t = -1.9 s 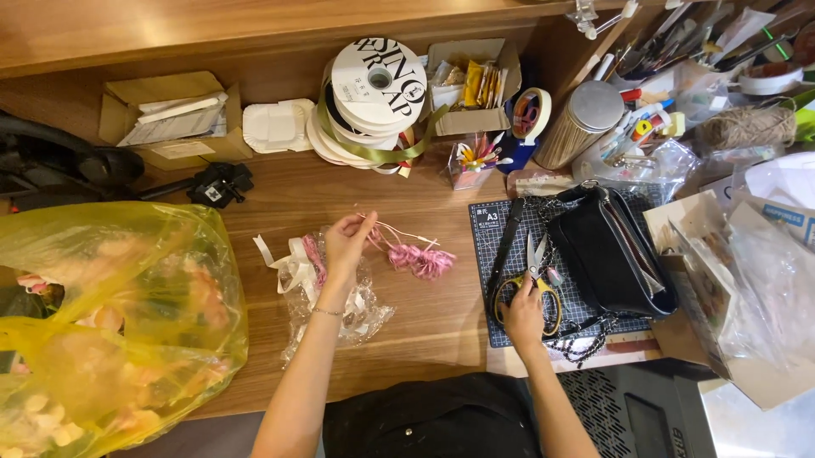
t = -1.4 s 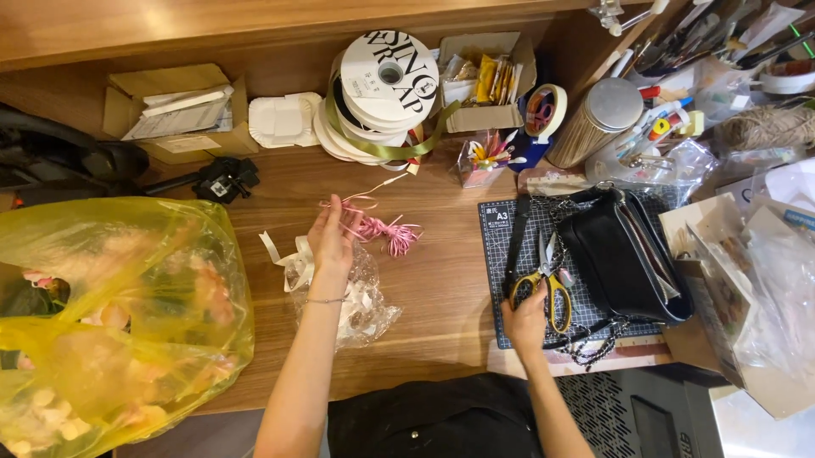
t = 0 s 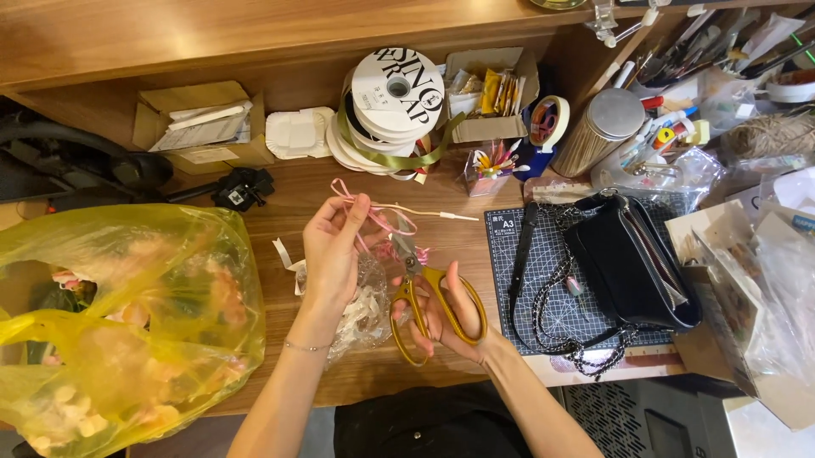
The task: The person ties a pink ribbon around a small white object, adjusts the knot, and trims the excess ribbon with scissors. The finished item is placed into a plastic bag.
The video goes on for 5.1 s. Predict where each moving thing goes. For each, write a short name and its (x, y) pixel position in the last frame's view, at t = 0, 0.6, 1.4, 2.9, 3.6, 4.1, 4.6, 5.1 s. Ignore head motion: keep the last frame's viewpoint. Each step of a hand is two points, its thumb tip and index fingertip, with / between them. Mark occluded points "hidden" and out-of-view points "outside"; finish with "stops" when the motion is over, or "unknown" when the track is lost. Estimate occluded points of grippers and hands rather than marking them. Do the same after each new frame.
yellow-handled scissors: (424, 288) (431, 278) (482, 313) stops
thin white-tipped stick with pink ribbon bow: (414, 212) (413, 239) (423, 246) (392, 281) (402, 211) (399, 244) (397, 246) (382, 259)
left hand: (361, 198)/(362, 201) (368, 223)/(368, 225) (422, 230)/(402, 215) (349, 259)/(347, 247) (418, 220)/(405, 188) (400, 213)/(383, 178) (408, 207)/(393, 182) (393, 202)/(371, 177)
right hand: (457, 259)/(397, 282) (466, 256)/(410, 296) (500, 259)/(502, 240) (415, 281)/(414, 277) (403, 254)/(408, 241) (392, 234)/(398, 206) (415, 195)/(398, 189) (400, 206)/(394, 189)

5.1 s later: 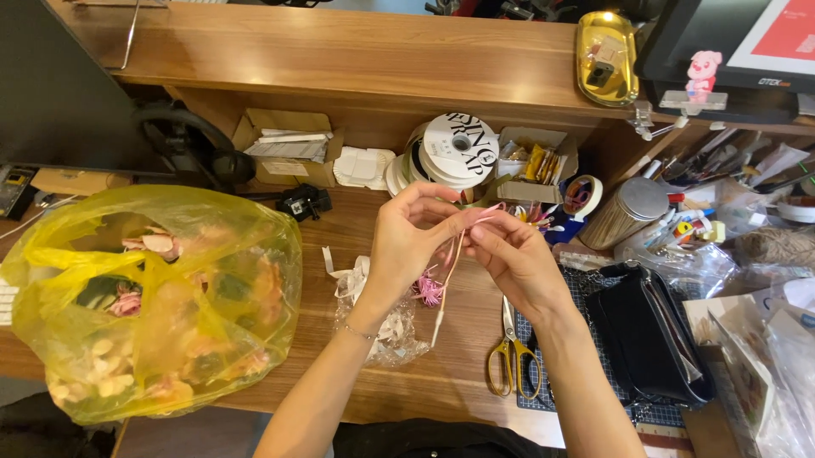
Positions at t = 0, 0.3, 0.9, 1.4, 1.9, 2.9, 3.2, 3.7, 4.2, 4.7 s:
thin white-tipped stick with pink ribbon bow: (452, 265) (456, 254) (472, 228) (464, 235) (458, 242) (463, 241) (455, 241) (470, 214) (466, 234) (456, 257)
left hand: (480, 216)/(461, 197) (459, 208)/(460, 201) (463, 233)/(466, 223) (472, 223)/(471, 211) (468, 218)/(457, 191) (471, 201)/(456, 189) (460, 202)/(445, 185) (479, 201)/(472, 186) (436, 232)/(438, 225) (429, 218)/(430, 215)
right hand: (472, 227)/(468, 214) (478, 226)/(474, 204) (487, 219)/(491, 196) (479, 225)/(494, 195) (475, 231)/(496, 197) (472, 229)/(471, 220) (473, 234)/(474, 227) (470, 217)/(467, 210) (481, 222)/(477, 214) (472, 231)/(463, 222)

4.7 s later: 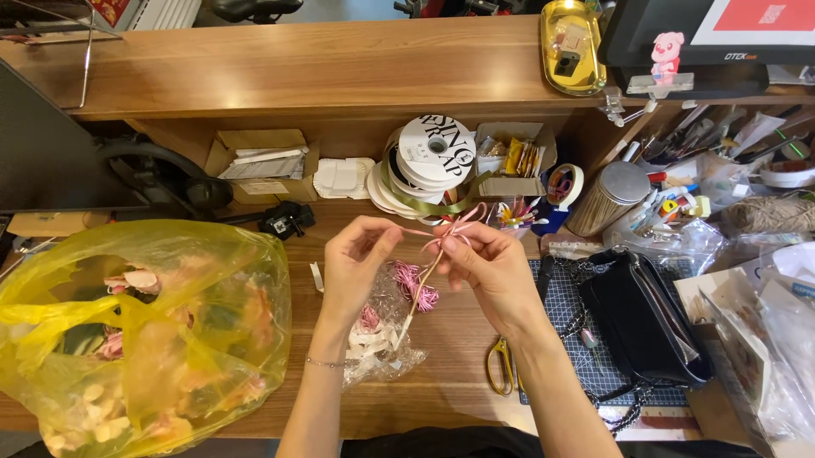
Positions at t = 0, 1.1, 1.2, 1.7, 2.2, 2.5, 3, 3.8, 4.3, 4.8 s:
thin white-tipped stick with pink ribbon bow: (432, 267) (437, 247) (433, 255) (437, 263) (427, 233) (438, 229) (445, 227) (431, 240) (427, 266) (446, 254)
left hand: (400, 230)/(402, 226) (431, 254)/(429, 247) (430, 254)/(428, 245) (436, 256)/(435, 251) (406, 220)/(410, 222) (425, 240)/(406, 216) (436, 229)/(435, 220) (408, 213)/(418, 210) (425, 215)/(432, 208) (453, 258)/(431, 222)
right hand: (444, 240)/(435, 231) (468, 220)/(449, 218) (471, 220)/(452, 216) (475, 219)/(465, 219) (457, 225)/(443, 223) (453, 221)/(440, 223) (449, 227)/(440, 229) (457, 276)/(463, 262) (464, 219)/(451, 220) (476, 223)/(467, 219)

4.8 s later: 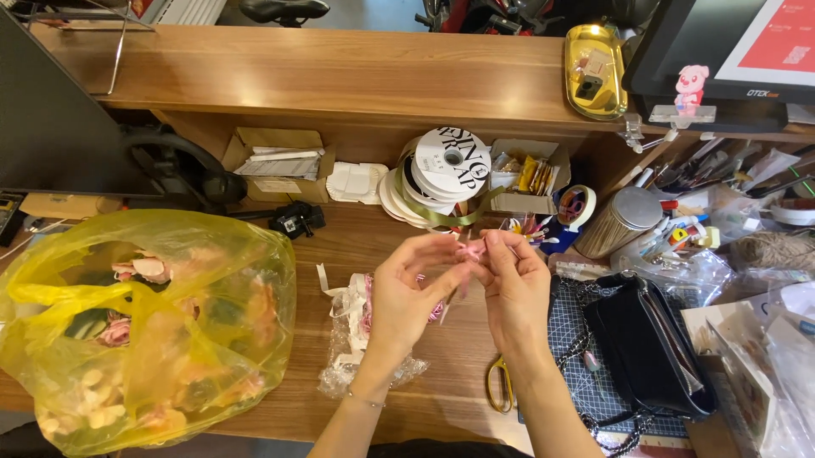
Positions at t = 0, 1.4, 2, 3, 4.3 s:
thin white-tipped stick with pink ribbon bow: (463, 265) (472, 265) (489, 298) (470, 292) (473, 292)
left hand: (472, 269)/(452, 232) (466, 252)/(461, 241) (463, 267)/(465, 266) (478, 275)/(468, 266) (462, 277)/(457, 272)
right hand: (495, 236)/(486, 232) (478, 247)/(472, 246) (503, 254)/(493, 252) (481, 259)/(481, 257) (493, 274)/(492, 276)

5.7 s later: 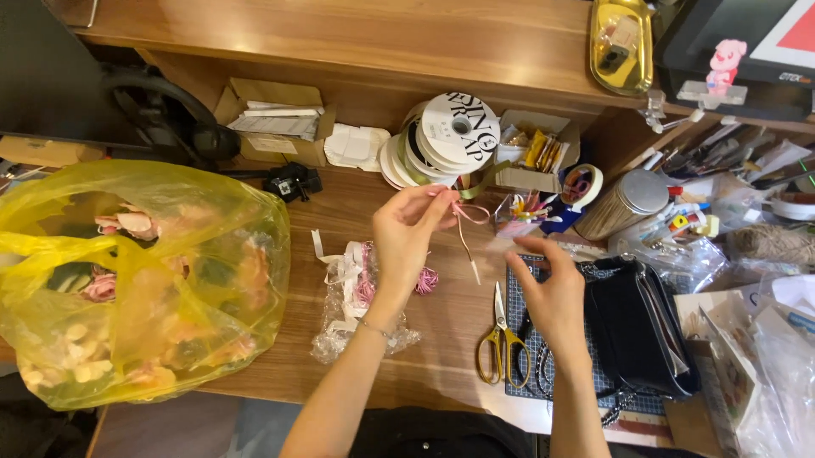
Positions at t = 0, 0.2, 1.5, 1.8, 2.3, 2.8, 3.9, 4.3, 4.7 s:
yellow-handled scissors: (502, 335) (502, 335) (503, 337) (511, 348) (489, 316) (489, 313) (517, 285) (515, 282) (506, 279)
bundle of pink ribbon: (425, 280) (425, 280) (425, 280) (425, 280) (425, 280) (410, 250) (439, 211) stops
thin white-tipped stick with pink ribbon bow: (463, 235) (474, 240) (481, 276) stops
left hand: (452, 194)/(447, 187) (484, 204)/(477, 192) (436, 274)/(436, 272) (449, 262)/(451, 261) (436, 256)/(432, 251) (455, 266)/(440, 266) (467, 244)/(475, 238) (468, 257)/(470, 242) (461, 260)/(465, 240)
right hand: (505, 253)/(516, 238) (466, 243)/(478, 210) (490, 352)/(518, 334) (505, 354)/(504, 339) (503, 297)/(471, 318) (499, 298)/(472, 311) (527, 273)/(511, 309) (529, 269)/(507, 312) (519, 259)/(492, 301)

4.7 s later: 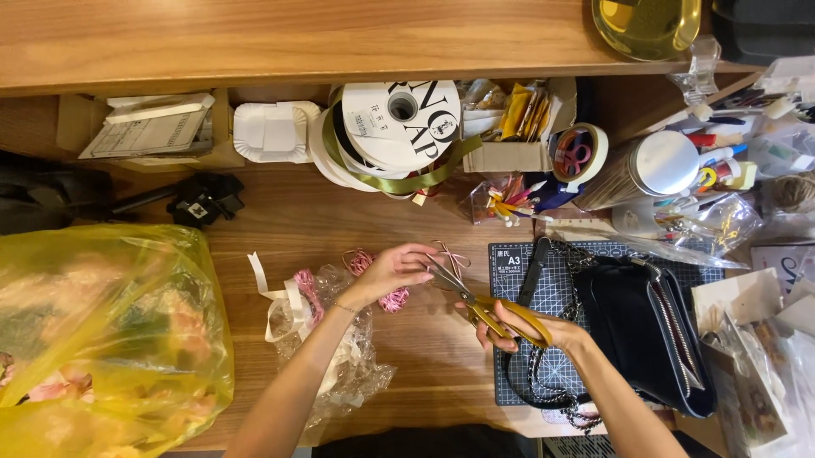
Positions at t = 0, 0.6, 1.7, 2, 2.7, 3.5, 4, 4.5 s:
yellow-handled scissors: (484, 309) (465, 288) (545, 334) stops
bundle of pink ribbon: (379, 284) (379, 284) (373, 339) (407, 423) outside (320, 366) outside outside
clear plastic bag of ribbons: (326, 335) (326, 335) (336, 323) (332, 339) (319, 345) (392, 359) (461, 395) (513, 385)
left hand: (429, 282)/(433, 250) (440, 267)/(443, 260) (352, 411)/(354, 410) (351, 393)/(357, 394) (350, 446)/(356, 428) (332, 380)/(333, 377) (469, 423)/(462, 415) outside
right hand: (496, 296)/(470, 333) (474, 282)/(460, 311) (401, 305)/(403, 289) (441, 366)/(432, 354) (361, 437)/(356, 422) (366, 298)/(366, 294) outside (521, 420)/(524, 428)

